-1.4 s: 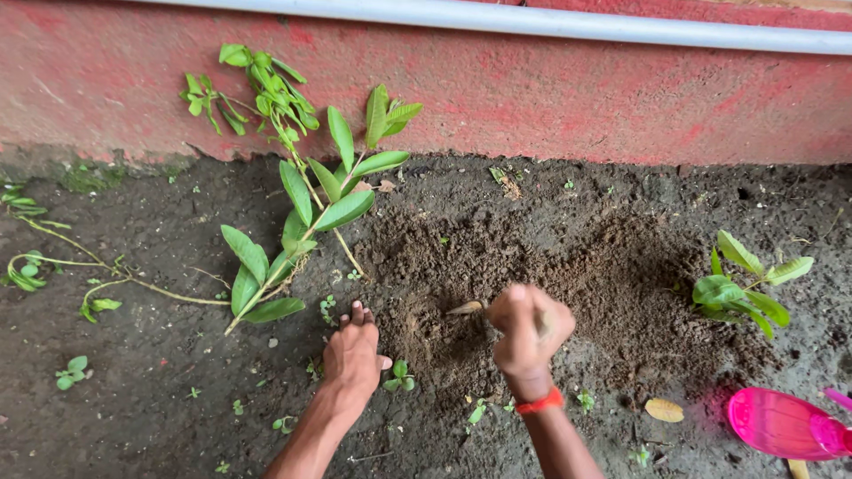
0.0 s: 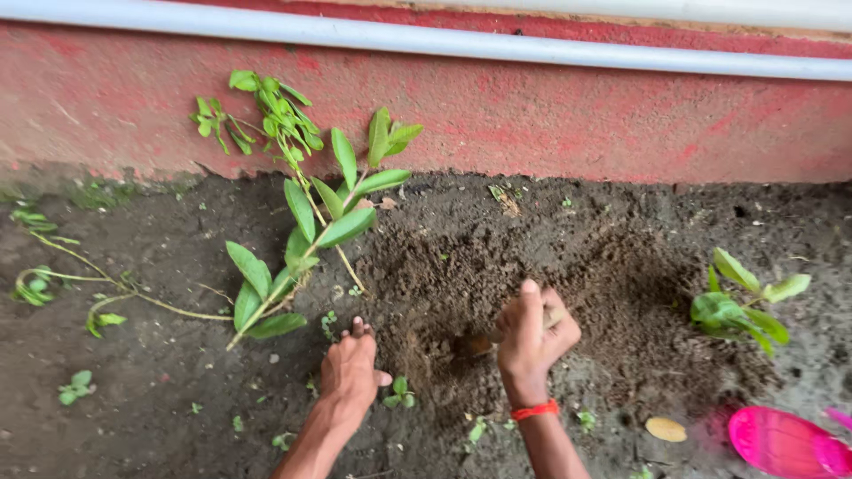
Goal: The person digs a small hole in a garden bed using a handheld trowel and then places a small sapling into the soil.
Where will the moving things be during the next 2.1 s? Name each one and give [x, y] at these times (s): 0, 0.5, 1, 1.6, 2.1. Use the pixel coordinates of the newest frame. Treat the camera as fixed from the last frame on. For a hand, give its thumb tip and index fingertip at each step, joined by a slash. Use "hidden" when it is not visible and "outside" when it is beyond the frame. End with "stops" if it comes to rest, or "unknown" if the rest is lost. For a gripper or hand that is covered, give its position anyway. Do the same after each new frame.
rusty hand trowel with wooden handle: [493, 341] [526, 370] [520, 315] [528, 360] [531, 314]
left hand: [379, 356]/[363, 337] [385, 353]/[370, 346] [371, 338]/[368, 347] [379, 354]/[365, 345] [377, 352]/[367, 346]
right hand: [533, 276]/[526, 314] [625, 372]/[609, 400] [561, 294]/[552, 340] [603, 345]/[595, 373] [587, 235]/[560, 283]

